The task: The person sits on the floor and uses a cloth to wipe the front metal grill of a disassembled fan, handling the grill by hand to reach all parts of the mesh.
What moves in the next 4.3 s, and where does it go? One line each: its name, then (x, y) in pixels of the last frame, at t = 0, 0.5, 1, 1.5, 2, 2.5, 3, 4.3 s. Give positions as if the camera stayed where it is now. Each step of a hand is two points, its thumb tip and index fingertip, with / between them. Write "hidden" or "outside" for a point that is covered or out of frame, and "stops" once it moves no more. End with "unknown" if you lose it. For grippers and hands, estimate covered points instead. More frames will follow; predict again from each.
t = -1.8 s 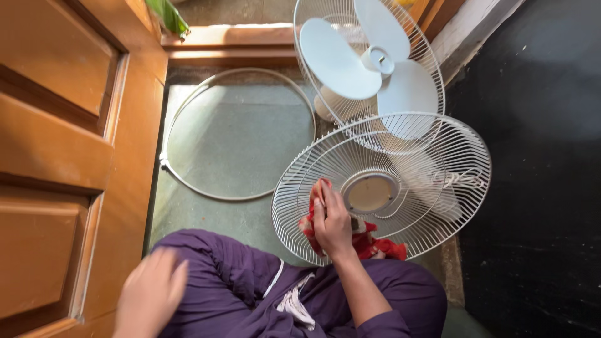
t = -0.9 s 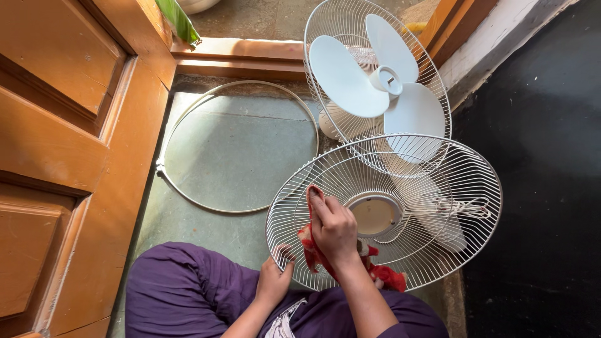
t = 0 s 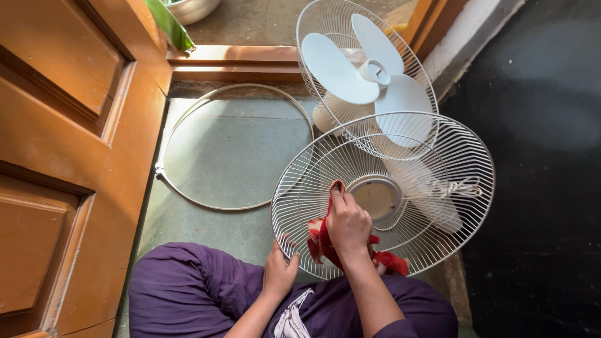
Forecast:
white wire front fan grill: (379, 197) (382, 197) (386, 195) (389, 190) (381, 198) (381, 198) (383, 198) (386, 197)
red patterned cloth: (336, 237) (343, 241) (364, 237) (350, 225) (347, 224) (346, 226) stops
left hand: (295, 252)/(284, 234) (326, 254)/(324, 227) (339, 253)/(341, 226) (284, 229)/(272, 200) (297, 237)/(293, 218) (303, 247)/(301, 238) (302, 243)/(297, 224) (300, 243)/(294, 214)
right hand: (335, 202)/(336, 188) (344, 209)/(349, 191) (342, 201)/(347, 182) (331, 188)/(331, 166) (321, 189)/(319, 166) (324, 189)/(323, 162) (333, 197)/(334, 176) (343, 203)/(349, 180)

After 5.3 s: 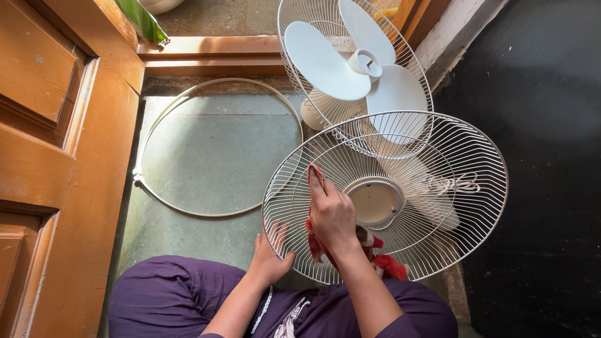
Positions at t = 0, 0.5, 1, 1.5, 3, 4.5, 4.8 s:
left hand: (292, 254)/(286, 223) (291, 255)/(287, 225) (291, 254)/(286, 227) (292, 257)/(288, 229) (291, 255)/(290, 230) (292, 257)/(292, 234) (291, 257)/(293, 234)
right hand: (315, 193)/(312, 169) (319, 195)/(318, 166) (327, 206)/(330, 176) (338, 214)/(341, 189) (321, 193)/(323, 164) (343, 216)/(347, 187) (343, 218)/(353, 189)

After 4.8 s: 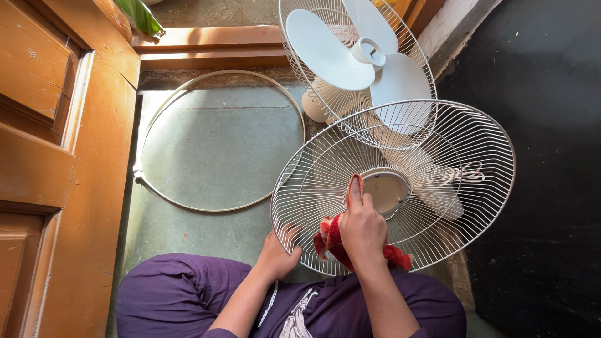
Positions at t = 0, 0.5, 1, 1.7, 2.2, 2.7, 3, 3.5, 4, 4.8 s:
red patterned cloth: (344, 237) (341, 233) (337, 228) (341, 224) (345, 229) (353, 226) (358, 225) (364, 237) (366, 245) (374, 240)
left hand: (297, 249)/(298, 226) (298, 249)/(297, 226) (297, 248)/(297, 226) (295, 249)/(295, 228) (302, 260)/(290, 235) (334, 273)/(332, 250) (333, 259)/(333, 227) (344, 255)/(339, 228) (345, 223)/(343, 212) (358, 231)/(349, 195)
right hand: (350, 209)/(359, 179) (342, 202)/(353, 170) (334, 194)/(342, 161) (319, 181)/(320, 151) (321, 186)/(322, 154) (333, 184)/(333, 152) (336, 185)/(336, 154) (350, 194)/(350, 169) (355, 201)/(357, 177) (343, 191)/(355, 164)

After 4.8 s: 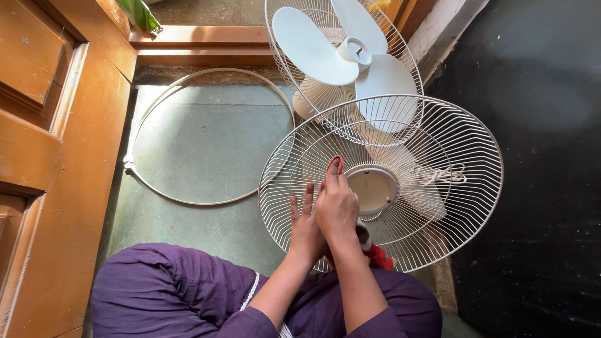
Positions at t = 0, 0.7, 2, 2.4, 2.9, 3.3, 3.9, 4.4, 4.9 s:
red patterned cloth: (351, 233) (352, 221) (346, 232) (349, 233) (346, 229) (349, 223) (350, 217) stops
left hand: (339, 225)/(331, 190) (341, 227)/(336, 195) (330, 227)/(331, 196) (329, 227)/(331, 196) (331, 230)/(332, 201) (335, 230)/(334, 200) (336, 233)/(334, 201) stops
right hand: (324, 185)/(337, 159) (318, 168)/(321, 139) (348, 189)/(345, 169) (355, 192)/(354, 170) (343, 185)/(347, 163) (335, 177)/(339, 151) (329, 165)/(330, 136) (332, 170)/(337, 136) (334, 169)/(335, 137)

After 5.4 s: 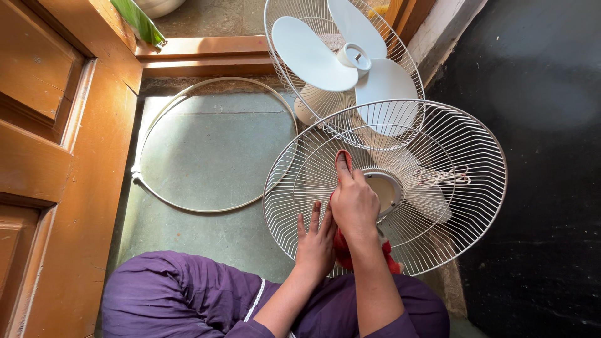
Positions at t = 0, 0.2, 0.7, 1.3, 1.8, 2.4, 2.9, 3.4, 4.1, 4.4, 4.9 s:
red patterned cloth: (349, 231) (349, 236) (347, 239) (348, 237) (338, 225) (333, 206) (337, 216) (337, 227) (336, 226) (335, 223) (334, 217)
left hand: (333, 242)/(336, 210) (328, 249)/(331, 220) (279, 236)/(266, 216) (278, 280)/(266, 241) (283, 253)/(270, 224) (286, 252)/(279, 229) (287, 253)/(283, 238) stops
right hand: (342, 184)/(341, 159) (346, 188)/(345, 166) (354, 199)/(351, 176) (356, 199)/(356, 174) (339, 182)/(341, 160) (329, 163)/(329, 141) (339, 175)/(340, 154) (344, 184)/(346, 166) (348, 188)/(351, 168) (344, 183)/(349, 163) (341, 176)/(345, 156)

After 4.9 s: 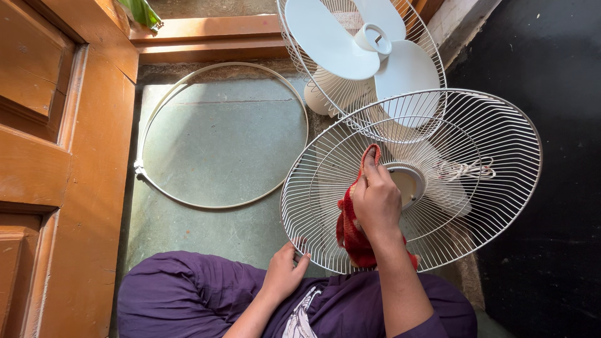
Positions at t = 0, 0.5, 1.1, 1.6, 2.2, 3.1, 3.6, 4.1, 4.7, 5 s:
red patterned cloth: (357, 220) (357, 216) (358, 207) (360, 207) (362, 210) (363, 226) (363, 228) (363, 230) (361, 227) (360, 222)
right hand: (364, 177)/(367, 155) (364, 172)/(364, 152) (361, 161)/(358, 139) (364, 165)/(364, 150) (370, 171)/(371, 146) (380, 185)/(375, 166) (381, 190)/(378, 170) (383, 191)/(384, 169) (378, 187)/(381, 165) (373, 181)/(378, 159)

